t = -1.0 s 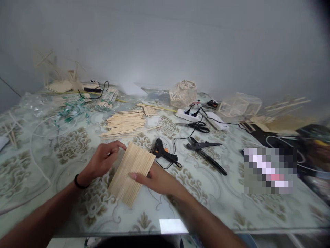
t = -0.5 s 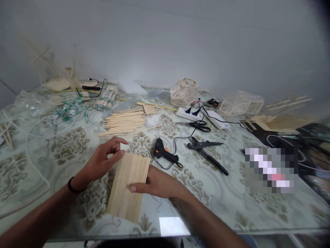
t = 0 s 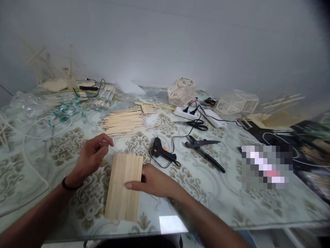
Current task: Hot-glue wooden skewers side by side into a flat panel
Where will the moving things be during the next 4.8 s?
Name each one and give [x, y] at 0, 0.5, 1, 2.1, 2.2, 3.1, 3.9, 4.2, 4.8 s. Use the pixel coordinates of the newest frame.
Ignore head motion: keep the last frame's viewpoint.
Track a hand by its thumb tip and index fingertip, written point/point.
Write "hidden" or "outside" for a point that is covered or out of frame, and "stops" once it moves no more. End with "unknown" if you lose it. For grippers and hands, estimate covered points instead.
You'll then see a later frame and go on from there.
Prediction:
black hot glue gun: [162, 151] [162, 151] [162, 151] [162, 151] [162, 151] [162, 151] [158, 150] [159, 149] [159, 139]
left hand: [108, 148]/[110, 148] [109, 149]/[111, 148] [108, 150]/[110, 152] [109, 151]/[110, 160] [109, 151]/[111, 159] [127, 155]/[131, 154] [128, 155]/[129, 152] stops
right hand: [126, 189]/[126, 182] [125, 186]/[129, 184] [125, 186]/[129, 184] [125, 187]/[127, 184] [125, 187]/[127, 184] [127, 175]/[142, 182] [153, 147]/[152, 150] [162, 155]/[162, 146] [162, 149]/[163, 137]

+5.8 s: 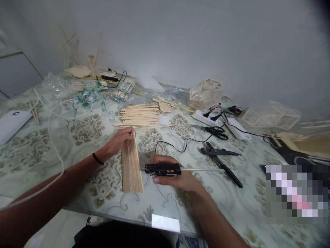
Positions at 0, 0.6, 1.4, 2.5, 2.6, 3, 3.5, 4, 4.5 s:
flat panel of glued wooden skewers: [131, 163] [130, 162] [129, 163] [129, 163] [129, 163] [129, 165] [130, 167] [131, 170] [132, 173]
black hot glue gun: [163, 169] [161, 179] [162, 182] [161, 178] [161, 178] [161, 177] [162, 177] [163, 175] [163, 173]
left hand: [131, 137]/[131, 138] [130, 137]/[129, 136] [129, 137]/[129, 137] [130, 138]/[129, 137] [130, 138]/[130, 137] [131, 139]/[130, 138] [132, 141]/[131, 141] [133, 142]/[133, 142] [134, 144]/[134, 144]
right hand: [152, 180]/[160, 174] [154, 198]/[161, 187] [155, 203]/[164, 189] [152, 197]/[162, 188] [152, 196]/[162, 187] [152, 196]/[162, 187] [152, 194]/[160, 186] [153, 191]/[152, 175] [152, 190]/[153, 182]

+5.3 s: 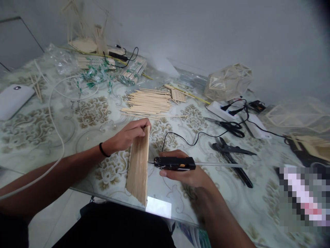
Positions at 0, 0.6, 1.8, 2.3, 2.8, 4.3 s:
flat panel of glued wooden skewers: [139, 165] [139, 165] [139, 169] [140, 172] [141, 176] [141, 184]
black hot glue gun: [174, 163] [173, 165] [175, 161] [177, 159] [178, 158] [182, 152]
left hand: [144, 134]/[144, 134] [143, 134]/[143, 133] [145, 137]/[145, 136] [147, 139]/[146, 139] [148, 140]/[148, 141] [150, 148]/[152, 143]
right hand: [159, 176]/[160, 170] [159, 177]/[169, 172] [159, 171]/[163, 169] [159, 168]/[162, 165] [160, 164]/[160, 160] [163, 158]/[162, 153]

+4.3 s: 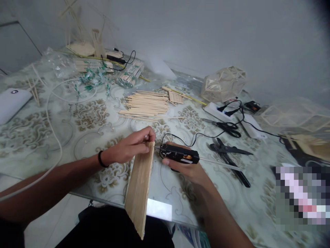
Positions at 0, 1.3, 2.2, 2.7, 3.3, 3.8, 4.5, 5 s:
flat panel of glued wooden skewers: [140, 187] [138, 183] [126, 144] [127, 149] [130, 156] [136, 166] stops
black hot glue gun: [179, 154] [184, 145] [195, 143] stops
single wooden skewer: hidden hidden hidden hidden [183, 121] [159, 169] [155, 167] [153, 167]
left hand: [148, 150]/[150, 145] [147, 147]/[148, 142] [124, 118]/[125, 113] [130, 122]/[131, 119] [138, 129]/[138, 124] [147, 139]/[149, 137] stops
right hand: [161, 160]/[160, 155] [170, 145]/[170, 146] [158, 122]/[155, 124] [151, 121]/[149, 122] [205, 117]/[202, 120] [165, 139]/[164, 141] [157, 141]/[158, 142] [156, 145]/[157, 138]

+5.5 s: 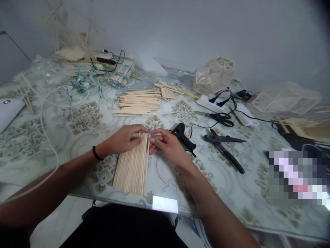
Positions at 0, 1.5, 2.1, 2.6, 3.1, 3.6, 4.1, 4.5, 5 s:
flat panel of glued wooden skewers: [132, 164] [132, 166] [129, 151] [129, 137] [135, 127] [137, 130] [137, 133] [138, 131] [137, 127]
single wooden skewer: [146, 163] [146, 166] [142, 148] [136, 128] [139, 117] [142, 119] [142, 121] [143, 119] [142, 115]
left hand: [141, 138]/[149, 134] [143, 140]/[149, 137] [133, 128]/[138, 124] [122, 116]/[123, 112] [120, 108]/[117, 104] [123, 109]/[121, 105] [124, 111]/[122, 107] [124, 111]/[120, 107] [119, 103]/[117, 108]
right hand: [149, 140]/[150, 136] [148, 141]/[154, 138] [150, 140]/[149, 140] [144, 152]/[148, 143] [159, 134]/[161, 133] [162, 139]/[163, 136] [162, 140]/[165, 140] [163, 135]/[164, 135] [166, 130]/[165, 129]

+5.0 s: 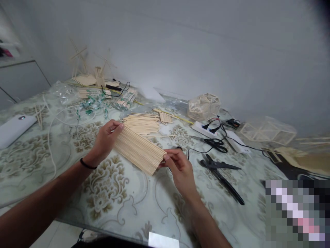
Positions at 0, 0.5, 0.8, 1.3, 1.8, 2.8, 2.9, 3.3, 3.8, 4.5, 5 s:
right hand: [166, 155]/[165, 154] [164, 156]/[163, 155] [164, 157]/[163, 157] [164, 157]/[164, 157] [164, 159]/[164, 160] [164, 158]/[163, 161] [164, 158]/[163, 161] [164, 159]/[164, 157] [165, 157]/[162, 158] stops

